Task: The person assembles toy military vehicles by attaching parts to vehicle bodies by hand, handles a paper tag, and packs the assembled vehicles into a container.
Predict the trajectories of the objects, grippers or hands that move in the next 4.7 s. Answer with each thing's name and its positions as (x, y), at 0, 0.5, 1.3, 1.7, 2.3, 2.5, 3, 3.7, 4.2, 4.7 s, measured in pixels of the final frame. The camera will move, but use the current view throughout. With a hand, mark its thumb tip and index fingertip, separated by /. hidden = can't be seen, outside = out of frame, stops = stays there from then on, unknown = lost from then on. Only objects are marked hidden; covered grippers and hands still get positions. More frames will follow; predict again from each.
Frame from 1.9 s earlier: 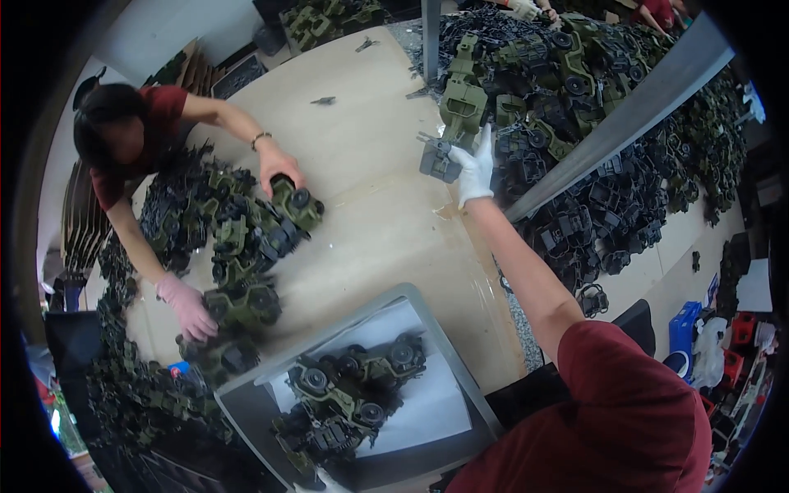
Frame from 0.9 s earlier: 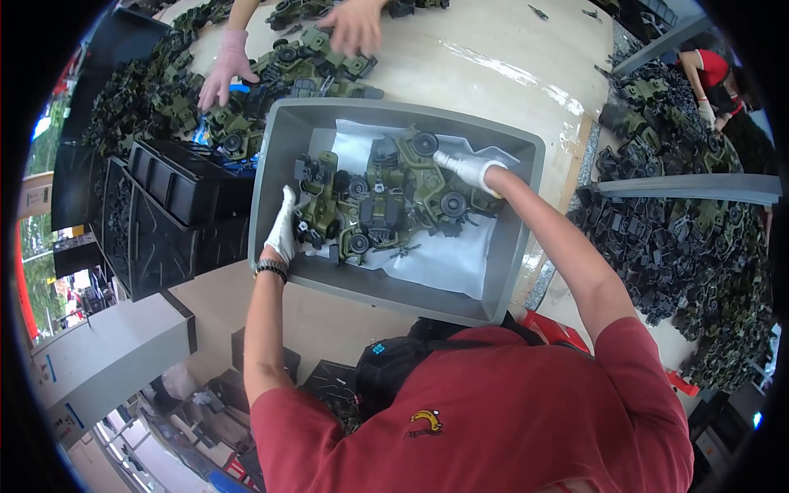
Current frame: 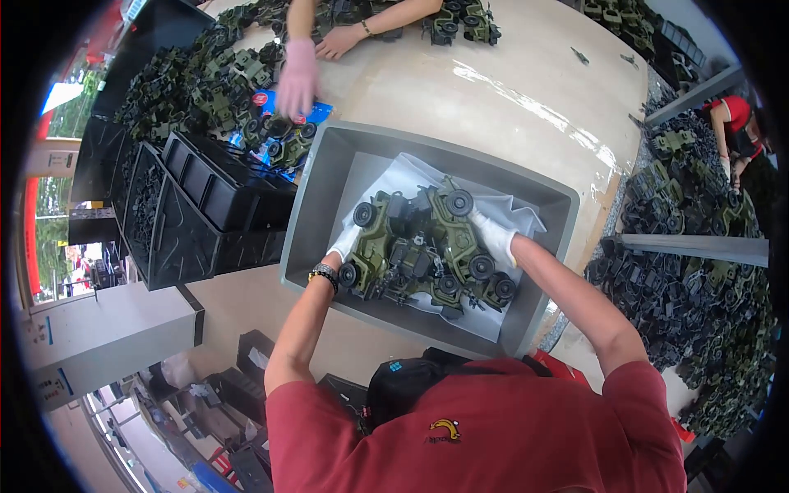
green toy military vehicle: (481, 288) (481, 288) (481, 288) (439, 250) hidden hidden hidden hidden hidden hidden
black padded chair: (580, 413) (580, 413) (580, 413) (580, 413) (580, 413) (580, 413) (580, 413) (582, 430) (581, 426) (590, 420)
left hand: (363, 208)/(369, 211) (342, 191)/(369, 196) (367, 192)/(358, 202) (415, 237)/(426, 253) (215, 79)/(218, 74) (325, 136)/(313, 122) (546, 214)/(544, 198) (573, 373)/(582, 355) (585, 351)/(580, 325) (584, 355)/(578, 337)
right hand: (468, 202)/(447, 230) (486, 190)/(453, 207) (448, 198)/(461, 179) (443, 232)/(458, 218) (364, 75)/(357, 81) (477, 200)/(469, 195) (573, 362)/(567, 358) (591, 408)/(586, 404) (572, 408)/(567, 404) (583, 380)/(580, 376)

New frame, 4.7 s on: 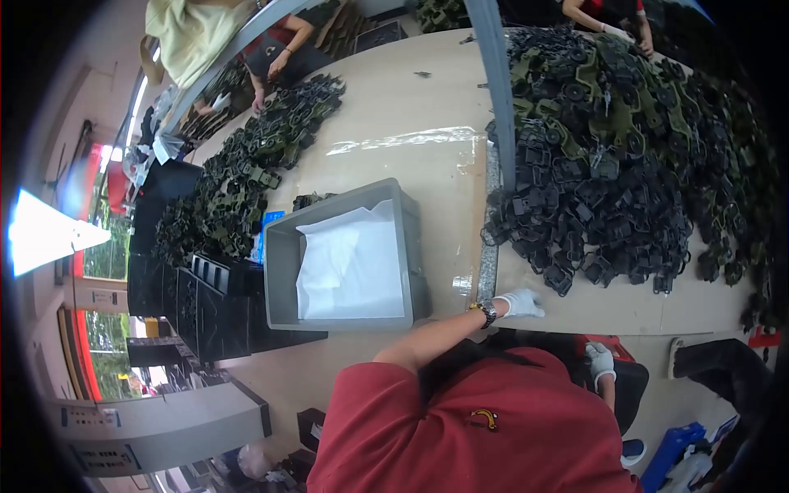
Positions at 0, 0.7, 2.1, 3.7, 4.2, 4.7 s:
black padded chair: (620, 388) (654, 387) hidden hidden hidden hidden
green toy military vehicle: hidden hidden (722, 224) (721, 224) (724, 256) (711, 278)
left hand: (543, 315)/(538, 302) (572, 316)/(566, 318) (667, 321)/(666, 319) (439, 184)/(434, 177) (648, 306)/(647, 299) (677, 328)/(676, 319)
right hand: (588, 347)/(586, 345) (627, 334)/(621, 347) (699, 280)/(717, 259) (702, 235)/(714, 228) (709, 275)/(723, 264) (698, 298)/(712, 288)

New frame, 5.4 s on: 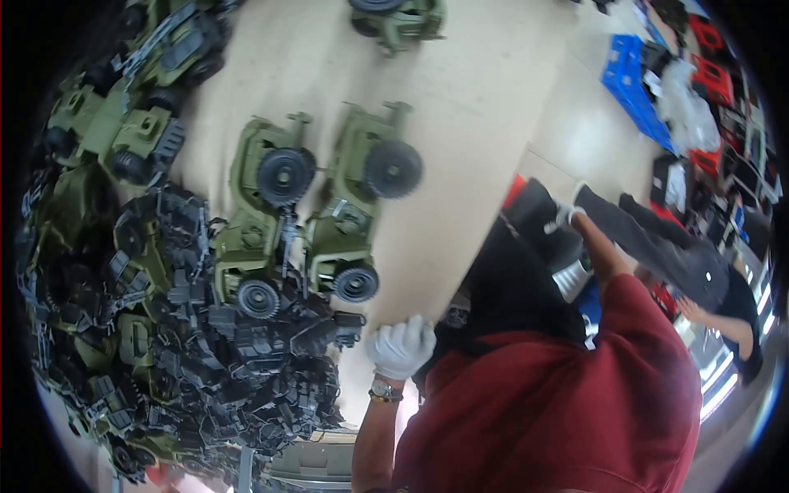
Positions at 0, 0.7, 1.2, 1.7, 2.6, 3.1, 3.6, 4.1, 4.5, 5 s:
green toy military vehicle: (357, 203) (357, 203) (357, 203) (354, 204) (398, 392) (389, 379) (388, 378) (395, 385) (409, 395) (413, 406)
black plastic toy part: hidden hidden hidden hidden (331, 369) (295, 299) (414, 230) (465, 368) (473, 372) (465, 384)
left hand: (428, 317)/(421, 314) (428, 315)/(423, 310) (416, 309)/(414, 314) (417, 308)/(413, 316) (381, 384)/(392, 347) (399, 391)/(380, 362) (394, 402)/(373, 357) (415, 392)/(395, 367) (434, 395)/(416, 376) (429, 389)/(410, 380)
right hand: (559, 229)/(559, 197) (538, 227)/(529, 212) (519, 193)/(494, 167) (411, 155)/(368, 104) (457, 371)/(446, 400) (285, 297)/(278, 284) (402, 228)/(353, 222) (469, 366)/(444, 386) (479, 371)/(453, 383) (480, 381)/(452, 395)

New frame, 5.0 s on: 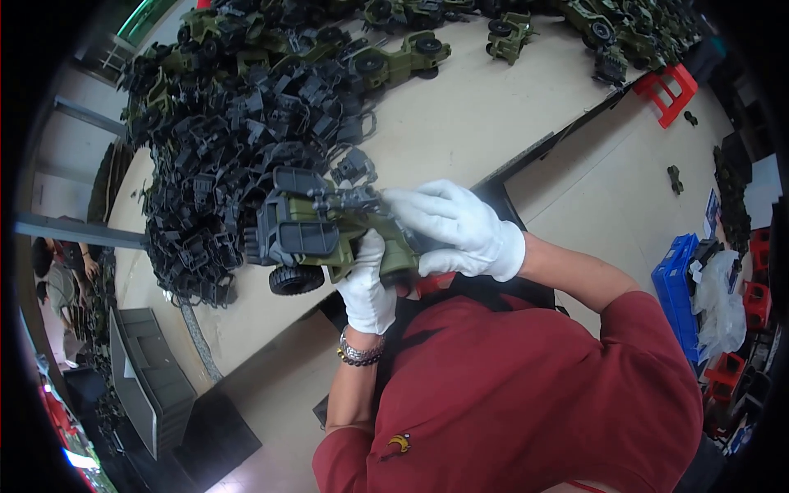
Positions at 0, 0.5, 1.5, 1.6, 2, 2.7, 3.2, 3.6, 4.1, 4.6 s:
green toy military vehicle: (335, 234) (356, 240) hidden hidden hidden hidden hidden hidden hidden hidden
green toy military vehicle: (401, 60) (401, 60) (401, 60) (395, 61) (372, 116) (271, 281) (282, 253) (279, 249) (265, 302) (229, 293)
black plastic toy part: (413, 232) (388, 218) hidden hidden hidden hidden hidden hidden hidden hidden
black plastic toy part: (353, 166) (353, 166) (353, 166) (353, 166) (353, 166) (359, 161) (369, 243) (353, 243) (346, 187) (265, 244)
left hand: (367, 236)/(360, 214) (347, 214)/(398, 187) (88, 327)/(97, 308) (139, 277)/(148, 264) (372, 218)/(357, 186) (268, 280)/(275, 255) (313, 255)/(304, 238) (311, 251)/(309, 234) (300, 213)/(340, 172) (231, 276)/(242, 260)
right hand: (424, 274)/(397, 205) (403, 288)/(396, 206) (424, 67)/(411, 23) (431, 66)/(412, 32) (419, 139)/(422, 95) (361, 182)/(358, 148) (381, 265)/(330, 218) (380, 269)/(327, 217) (345, 256)/(335, 161) (347, 264)/(323, 180)

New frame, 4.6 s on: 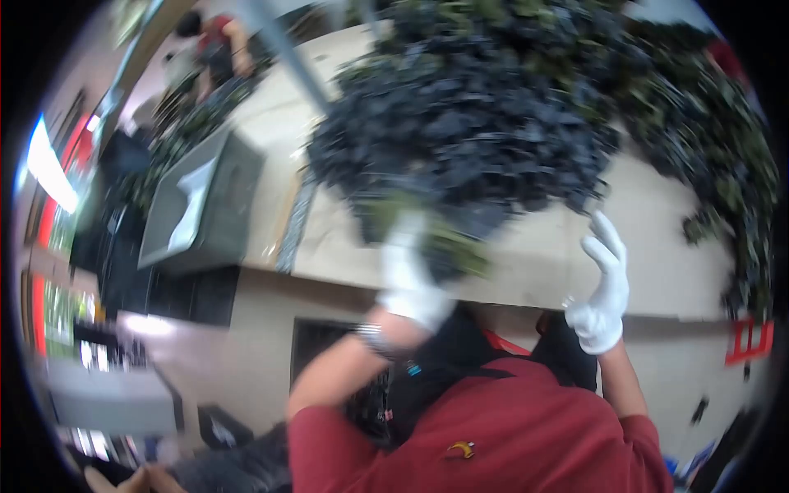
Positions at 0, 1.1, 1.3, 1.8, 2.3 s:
green toy military vehicle: hidden (660, 135) (660, 147) (663, 215) (656, 293)
left hand: (431, 220)/(446, 215) (515, 277)/(516, 273) (512, 276)/(514, 271) (584, 272)/(617, 217) (589, 262)/(595, 235)
right hand: (567, 310)/(590, 237) (631, 135)/(645, 116) (641, 154)/(653, 135) (660, 221)/(657, 197) (663, 304)/(673, 279)

